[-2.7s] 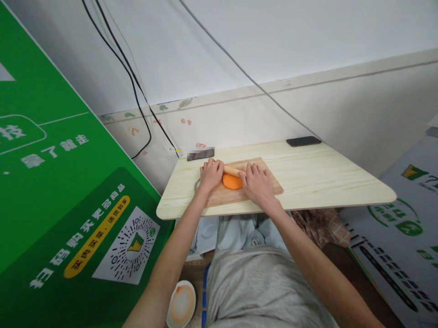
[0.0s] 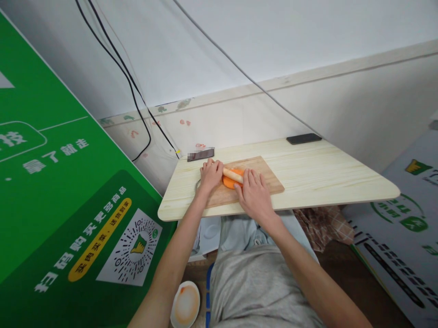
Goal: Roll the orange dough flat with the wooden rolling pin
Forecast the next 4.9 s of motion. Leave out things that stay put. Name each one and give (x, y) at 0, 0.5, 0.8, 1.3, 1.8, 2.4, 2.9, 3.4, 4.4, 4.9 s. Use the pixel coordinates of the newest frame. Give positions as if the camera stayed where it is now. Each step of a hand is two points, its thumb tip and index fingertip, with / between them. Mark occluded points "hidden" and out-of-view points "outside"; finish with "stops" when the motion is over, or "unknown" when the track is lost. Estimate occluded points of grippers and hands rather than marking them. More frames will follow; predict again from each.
wooden rolling pin: (232, 175) (232, 173) (233, 170) (231, 171) (230, 176) (226, 181) (228, 177) (233, 166) (242, 159) (239, 162)
left hand: (220, 164)/(221, 168) (221, 164)/(222, 168) (222, 164)/(222, 167) (221, 163)/(221, 166) (217, 164)/(220, 165) (212, 164)/(219, 162) (213, 162)/(218, 161) (213, 159)/(213, 153) (230, 169)/(228, 171) (222, 165)/(224, 166)
right hand: (236, 183)/(244, 169) (239, 178)/(245, 167) (245, 167)/(246, 165) (241, 175)/(247, 164) (228, 194)/(237, 175) (221, 206)/(229, 185) (240, 192)/(234, 178) (247, 172)/(243, 168) (253, 168)/(251, 165) (251, 171)/(248, 166)

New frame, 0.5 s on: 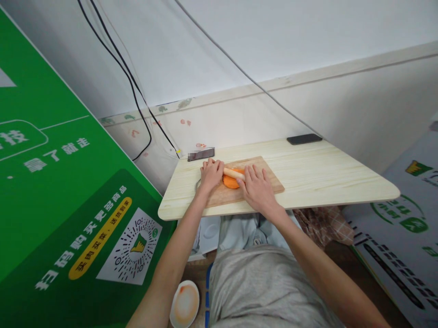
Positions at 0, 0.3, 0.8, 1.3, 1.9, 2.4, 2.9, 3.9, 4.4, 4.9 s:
wooden rolling pin: (233, 173) (234, 170) (232, 171) (230, 176) (226, 181) (229, 177) (234, 166) (242, 159) (240, 162) (233, 170)
left hand: (222, 164)/(222, 168) (223, 164)/(222, 167) (222, 163)/(222, 166) (218, 164)/(221, 165) (213, 164)/(220, 162) (214, 162)/(219, 161) (213, 159)/(213, 153) (230, 169)/(229, 171) (222, 164)/(224, 166) (216, 159)/(217, 156)
right hand: (239, 178)/(246, 167) (245, 167)/(246, 165) (241, 175)/(248, 164) (229, 194)/(238, 175) (222, 206)/(229, 185) (240, 192)/(235, 178) (247, 172)/(243, 168) (254, 169)/(251, 165) (252, 171)/(248, 166) (247, 176)/(242, 171)

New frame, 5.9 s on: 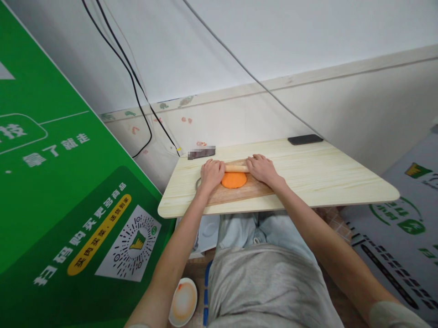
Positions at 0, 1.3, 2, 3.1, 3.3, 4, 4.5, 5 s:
wooden rolling pin: (235, 168) (235, 172) (235, 175) (235, 171) (235, 172) (233, 179) (233, 180) (230, 182)
left hand: (222, 163)/(223, 170) (222, 163)/(222, 170) (219, 164)/(220, 169) (221, 163)/(223, 167) (220, 164)/(222, 164) (216, 164)/(219, 166) (215, 166)/(217, 163) (212, 170)/(217, 165)
right hand: (249, 162)/(248, 163) (248, 170)/(252, 165) (247, 177)/(254, 166) (250, 167)/(251, 164) (249, 170)/(252, 164) (243, 189)/(248, 173) (242, 192)/(245, 176) (242, 196)/(240, 181)

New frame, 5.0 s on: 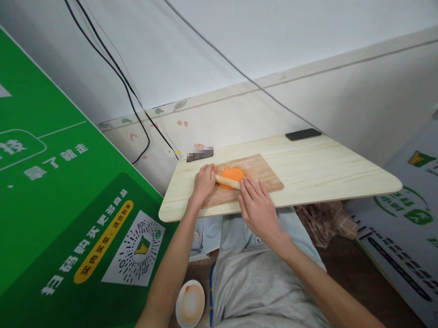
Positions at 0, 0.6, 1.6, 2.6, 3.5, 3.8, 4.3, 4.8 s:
wooden rolling pin: (229, 182) (228, 184) (231, 175) (232, 166) (234, 173) stops
left hand: (210, 171)/(215, 166) (211, 174)/(215, 169) (218, 166)/(221, 164) (218, 163)/(219, 166) (221, 173)/(219, 170) (217, 175)/(219, 171) (212, 172)/(216, 163) unknown
right hand: (240, 196)/(238, 180) (238, 200)/(235, 182) (243, 173)/(242, 165) (244, 157)/(245, 161) (248, 167)/(246, 169) (249, 168)/(245, 166) (244, 163)/(241, 159) (244, 163)/(239, 160)

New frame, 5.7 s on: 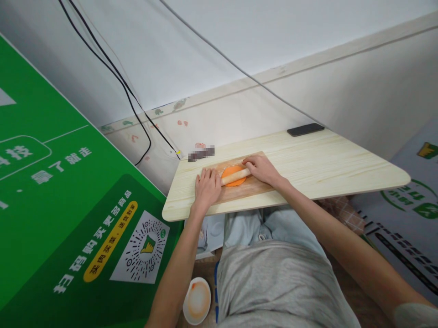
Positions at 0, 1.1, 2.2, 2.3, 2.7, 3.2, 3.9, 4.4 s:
wooden rolling pin: (235, 176) (234, 174) (235, 177) (234, 176) (233, 175) (233, 162) (234, 171) (236, 179)
left hand: (217, 176)/(217, 170) (218, 172)/(218, 167) (217, 171)/(219, 170) (217, 171)/(219, 171) (216, 169)/(216, 166) (212, 164)/(211, 157) (218, 169)/(221, 164) (220, 177)/(222, 173)
right hand: (248, 162)/(242, 165) (244, 160)/(244, 166) (244, 164)/(238, 166) (243, 165)/(239, 168) (240, 174)/(237, 171) (243, 164)/(241, 160) (243, 164)/(243, 168) (248, 173)/(244, 166)

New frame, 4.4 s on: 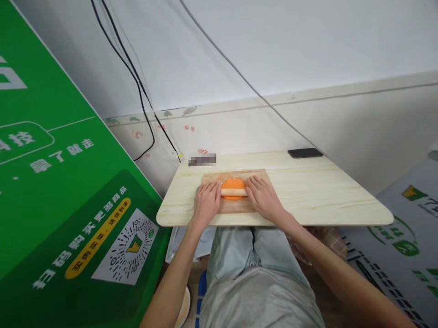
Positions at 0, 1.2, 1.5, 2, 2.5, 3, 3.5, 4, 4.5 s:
wooden rolling pin: (234, 192) (235, 185) (235, 184) (239, 182) (241, 170) stops
left hand: (219, 189)/(222, 184) (221, 178)/(223, 176) (221, 175)/(222, 178) (228, 180)/(229, 178) (240, 195)/(236, 177) (240, 197)/(237, 175) (240, 198)/(238, 175) (241, 196)/(234, 177) (238, 193)/(235, 171)
right hand: (247, 189)/(244, 181) (245, 176)/(244, 175) (244, 173)/(245, 178) (244, 172)/(245, 180) (258, 162)/(254, 175) (264, 159)/(255, 173) stops

